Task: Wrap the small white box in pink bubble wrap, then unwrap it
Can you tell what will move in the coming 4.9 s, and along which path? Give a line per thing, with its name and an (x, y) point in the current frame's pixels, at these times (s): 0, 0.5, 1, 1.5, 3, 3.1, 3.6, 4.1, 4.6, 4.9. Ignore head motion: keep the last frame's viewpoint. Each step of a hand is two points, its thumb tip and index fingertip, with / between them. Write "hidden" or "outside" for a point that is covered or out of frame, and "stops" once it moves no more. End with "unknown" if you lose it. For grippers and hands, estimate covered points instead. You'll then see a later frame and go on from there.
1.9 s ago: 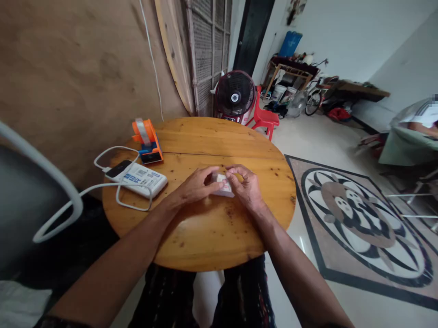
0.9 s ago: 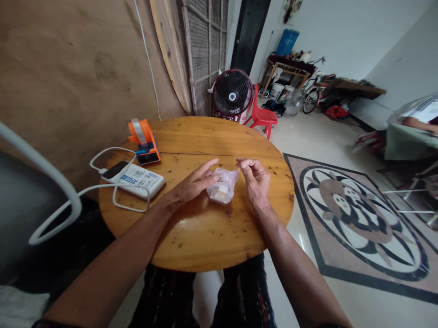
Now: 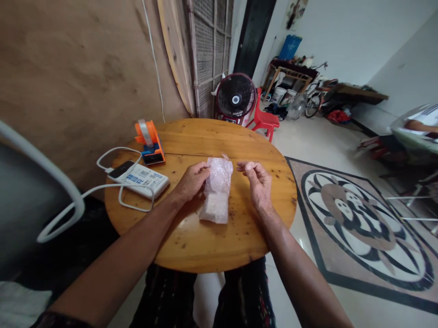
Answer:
pink bubble wrap sheet: (217, 190) (219, 189) (213, 185) (217, 186) (225, 185) (225, 185) (219, 187) (219, 171) (222, 178) (222, 179)
small white box: (216, 209) (216, 205) (211, 202) (212, 204) (216, 204) (216, 205) (215, 206) (221, 192) stops
left hand: (215, 171)/(216, 172) (220, 175)/(222, 171) (216, 173)/(214, 174) (217, 164)/(216, 170) (225, 186)/(207, 142) (223, 182)/(208, 142) (207, 168)/(207, 166) (197, 165)/(196, 153) (207, 179)/(216, 178) (209, 178)/(221, 173)
right hand: (247, 165)/(243, 168) (236, 170)/(236, 177) (226, 181)/(229, 183) (236, 168)/(225, 175) (252, 161)/(250, 163) (253, 160)/(249, 163) (257, 158)/(254, 166) (243, 146)/(245, 157) (243, 152)/(244, 154) (242, 154)/(244, 153)

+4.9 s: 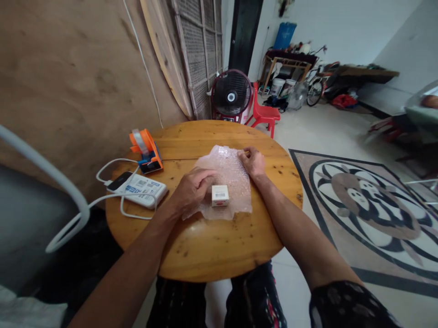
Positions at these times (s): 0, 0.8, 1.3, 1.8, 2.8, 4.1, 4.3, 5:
pink bubble wrap sheet: (221, 180) (217, 185) (217, 181) (218, 183) (217, 187) (221, 193) stops
left hand: (206, 182)/(218, 175) (214, 191)/(222, 174) (212, 186)/(222, 166) (207, 179)/(205, 160) (208, 183)/(211, 161) (212, 190)/(217, 167) (213, 190)/(215, 162) (212, 187)/(210, 182)
right hand: (240, 153)/(242, 151) (232, 232)/(223, 233) (223, 177)/(216, 169) (227, 173)/(226, 163) (228, 177)/(222, 173) (268, 178)/(267, 162) (228, 195)/(217, 192) (221, 177)/(221, 165)

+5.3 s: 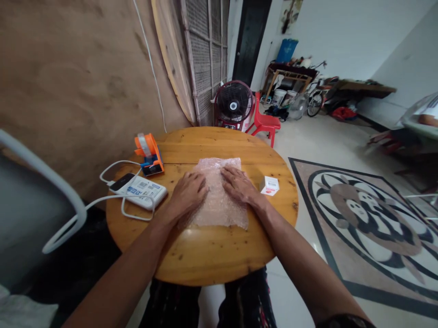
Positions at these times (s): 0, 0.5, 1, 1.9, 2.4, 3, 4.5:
left hand: (206, 187)/(205, 186) (215, 191)/(214, 177) (214, 191)/(211, 175) (212, 194)/(210, 173) (204, 196)/(209, 174) (212, 194)/(215, 173) (213, 199)/(210, 176)
right hand: (225, 184)/(221, 170) (226, 183)/(223, 170) (225, 179)/(224, 169) (235, 192)/(227, 177) (236, 193)/(228, 179) (235, 191)/(229, 179) (232, 179)/(233, 174)

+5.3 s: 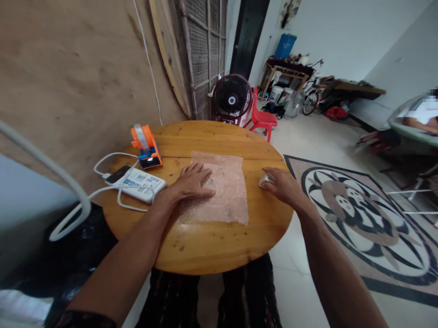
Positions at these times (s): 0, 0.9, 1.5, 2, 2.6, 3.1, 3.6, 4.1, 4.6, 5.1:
pink bubble wrap sheet: (218, 189) (218, 189) (218, 189) (218, 189) (218, 189) (218, 189) (218, 189) (218, 189) (218, 186) (218, 174)
small white box: (266, 181) (220, 177) stops
right hand: (266, 183)/(263, 169) (222, 181)/(220, 167) (222, 186)/(217, 172) (222, 187)/(215, 170) (220, 186)/(218, 165) (230, 172)/(224, 163) (229, 173)/(224, 155) (229, 173)/(224, 154) (227, 172)/(222, 157) (230, 165)/(224, 159)

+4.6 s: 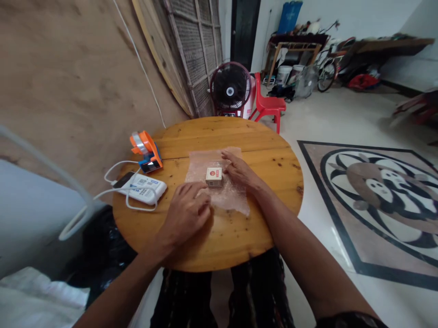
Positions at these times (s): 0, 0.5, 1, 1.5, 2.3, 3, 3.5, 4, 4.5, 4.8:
pink bubble wrap sheet: (218, 182) (219, 170) (220, 171) (220, 172) (217, 168) (213, 169) (207, 170) (208, 169) (209, 166) (210, 166)
left hand: (205, 205)/(211, 202) (210, 169)/(209, 172) (210, 170)/(208, 173) (210, 169)/(208, 171) (212, 168)/(210, 171) (199, 170)/(198, 170) (196, 176)/(184, 178) (202, 174)/(195, 178) (204, 170)/(205, 169) (207, 167)/(207, 169)
right hand: (225, 167)/(219, 152) (227, 159)/(221, 154) (221, 168)/(218, 156) (223, 166)/(219, 157) (216, 166)/(217, 149) (217, 169)/(216, 148) stops

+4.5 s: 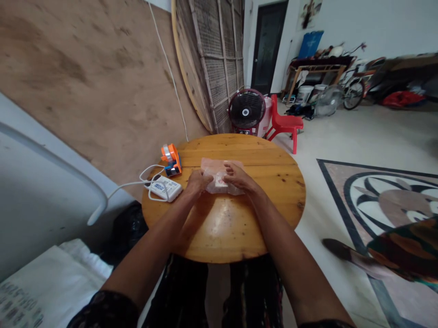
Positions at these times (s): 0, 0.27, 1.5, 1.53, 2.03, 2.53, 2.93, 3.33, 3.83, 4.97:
pink bubble wrap sheet: (219, 177) (220, 176) (227, 177) (227, 177) (228, 177) (229, 178) (228, 178) (227, 178) (223, 172) (217, 171)
left hand: (213, 178)/(213, 178) (215, 176)/(215, 178) (221, 183)/(222, 186) (221, 183)/(222, 185) (220, 185)/(224, 183) (220, 185)/(225, 184) (220, 186)/(225, 184) (220, 185)/(225, 184) (219, 185)/(226, 181) (217, 185)/(219, 183)
right hand: (222, 180)/(222, 165) (222, 180)/(221, 166) (236, 182)/(234, 175) (236, 182)/(234, 175) (243, 182)/(243, 173) (240, 185)/(244, 179) (240, 177)/(242, 179) (235, 180)/(238, 173) (225, 176)/(230, 163) (227, 181)/(223, 160)

